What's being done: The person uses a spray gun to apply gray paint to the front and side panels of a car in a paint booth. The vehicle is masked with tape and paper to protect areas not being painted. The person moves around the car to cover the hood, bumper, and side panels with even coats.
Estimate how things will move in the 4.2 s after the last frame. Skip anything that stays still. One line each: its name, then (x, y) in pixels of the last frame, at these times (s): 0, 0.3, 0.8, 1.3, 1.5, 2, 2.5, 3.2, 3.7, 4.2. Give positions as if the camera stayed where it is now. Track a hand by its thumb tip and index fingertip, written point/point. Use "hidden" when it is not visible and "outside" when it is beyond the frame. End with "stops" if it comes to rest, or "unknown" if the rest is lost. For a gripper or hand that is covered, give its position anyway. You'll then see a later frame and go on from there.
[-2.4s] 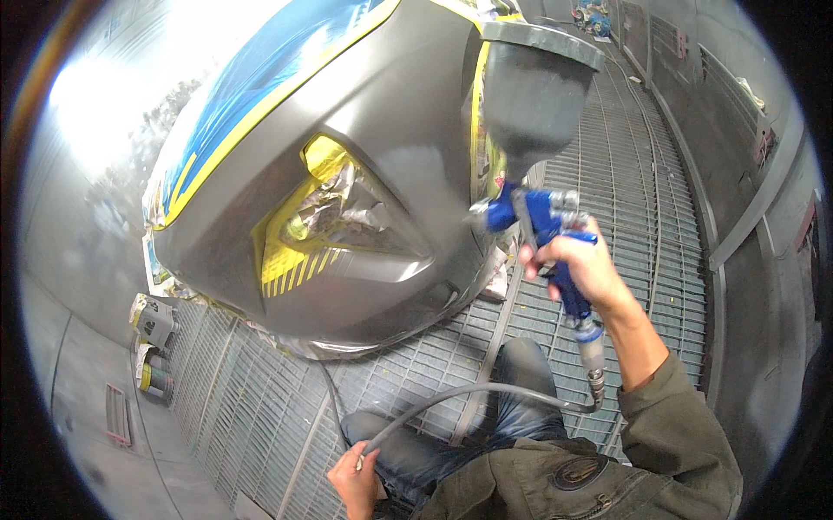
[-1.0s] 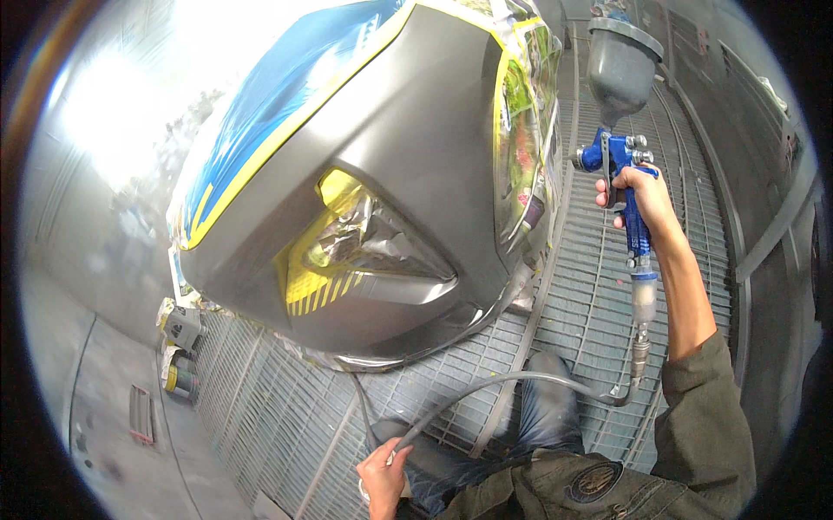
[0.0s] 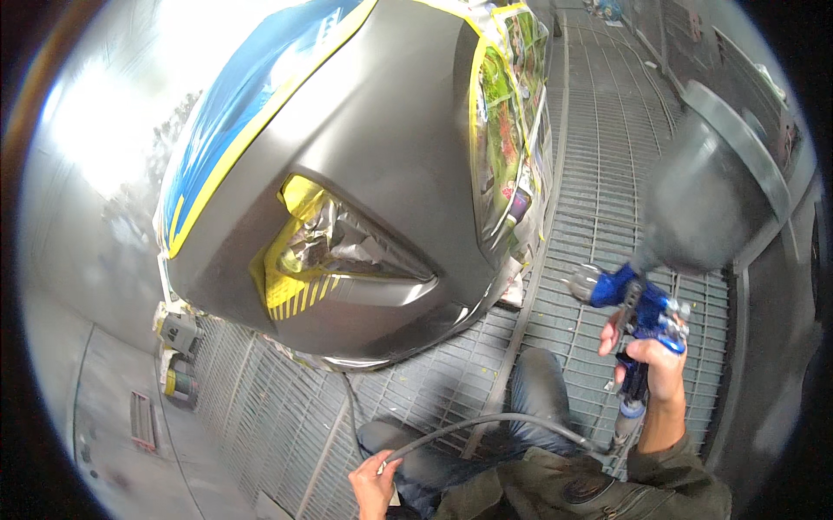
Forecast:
blue spray gun with gray cup: (643, 299) (677, 338) (673, 334) (665, 308) (659, 299) (614, 251) (572, 220) (586, 238) (550, 214) (563, 173)
gray air hose: (482, 419) (494, 433) (493, 433) (475, 434) (472, 434) (483, 412) (480, 402) (462, 411) (448, 399) (456, 393)
left hand: (398, 461)/(388, 453) (412, 465)/(404, 455) (414, 464)/(406, 456) (409, 466)/(401, 459) (408, 469)/(400, 461) (406, 466)/(396, 458) (401, 467)/(389, 461) (381, 468)/(371, 461) stops
right hand: (636, 350)/(617, 319) (667, 381)/(651, 359) (664, 378)/(646, 358) (659, 354)/(642, 331) (655, 346)/(636, 318) (621, 305)/(595, 275) (583, 271)/(556, 258) (592, 290)/(565, 265) (557, 276)/(527, 253) (566, 227)/(544, 212)

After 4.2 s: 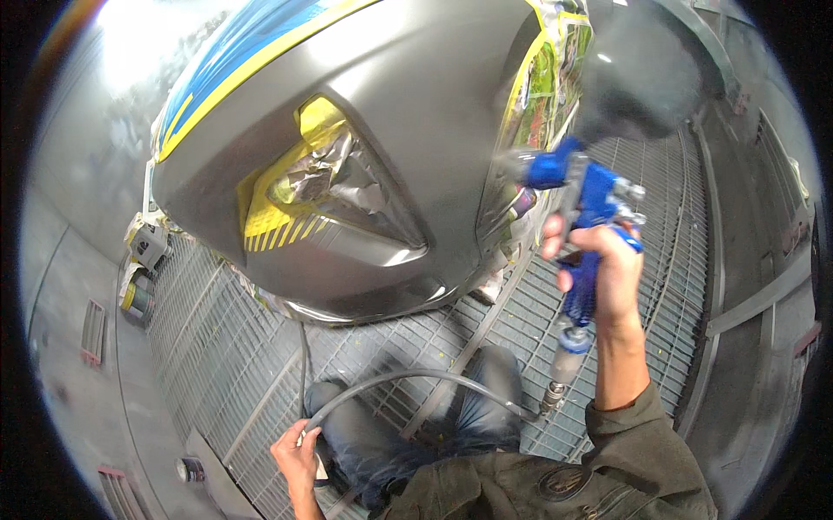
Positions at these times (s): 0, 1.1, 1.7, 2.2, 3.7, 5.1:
blue spray gun with gray cup: (588, 179) (551, 317) (481, 373) (444, 401) (261, 362) (245, 362)
gray air hose: (410, 372) (355, 393) (346, 387) (355, 406) (230, 366) (232, 353)
left hand: (315, 431)/(305, 424) (271, 435)/(263, 428) (298, 425)/(290, 413) (308, 430)/(303, 420) (198, 382)/(193, 372) (186, 367)/(183, 360)
right hand: (577, 231)/(558, 211) (533, 347)/(517, 334) (462, 385)/(461, 380) (424, 416)/(428, 403) (252, 374)/(259, 363) (240, 374)/(252, 357)

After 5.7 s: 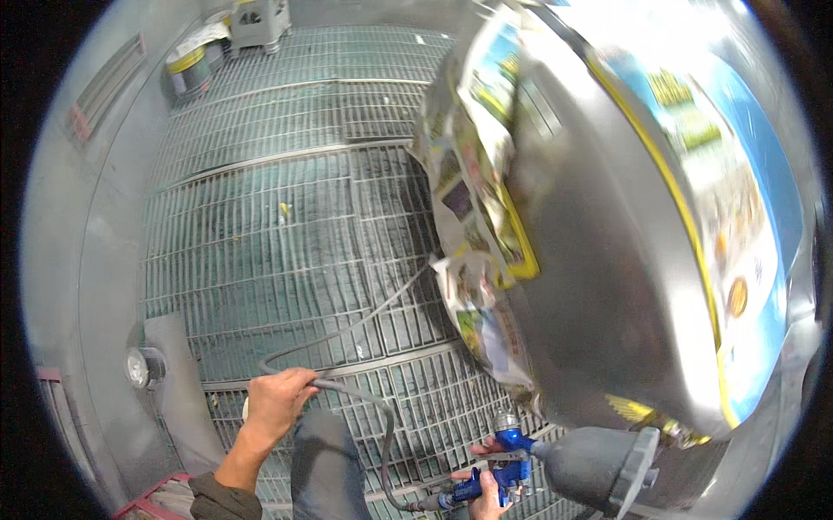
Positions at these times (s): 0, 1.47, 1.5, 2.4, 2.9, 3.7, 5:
blue spray gun with gray cup: (515, 458) outside outside outside outside outside (589, 0)
gray air hose: (371, 398) outside outside outside outside outside (569, 18)
left hand: (317, 392)/(312, 378) outside outside outside outside outside (567, 13)/(569, 15)
right hand: (479, 469)/(496, 438) outside outside outside outside outside outside/(586, 3)

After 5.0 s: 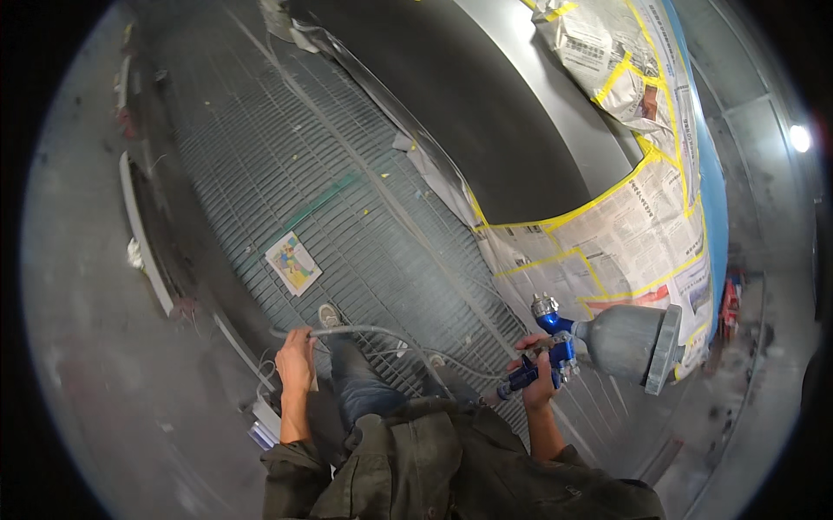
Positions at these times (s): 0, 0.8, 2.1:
blue spray gun with gray cup: (561, 341) (391, 158) outside
gray air hose: (377, 329) (279, 226) (199, 67)
left hand: (312, 340)/(309, 330) (210, 244)/(209, 238) (154, 85)/(155, 84)
right hand: (545, 352)/(532, 340) (366, 161)/(371, 155) outside

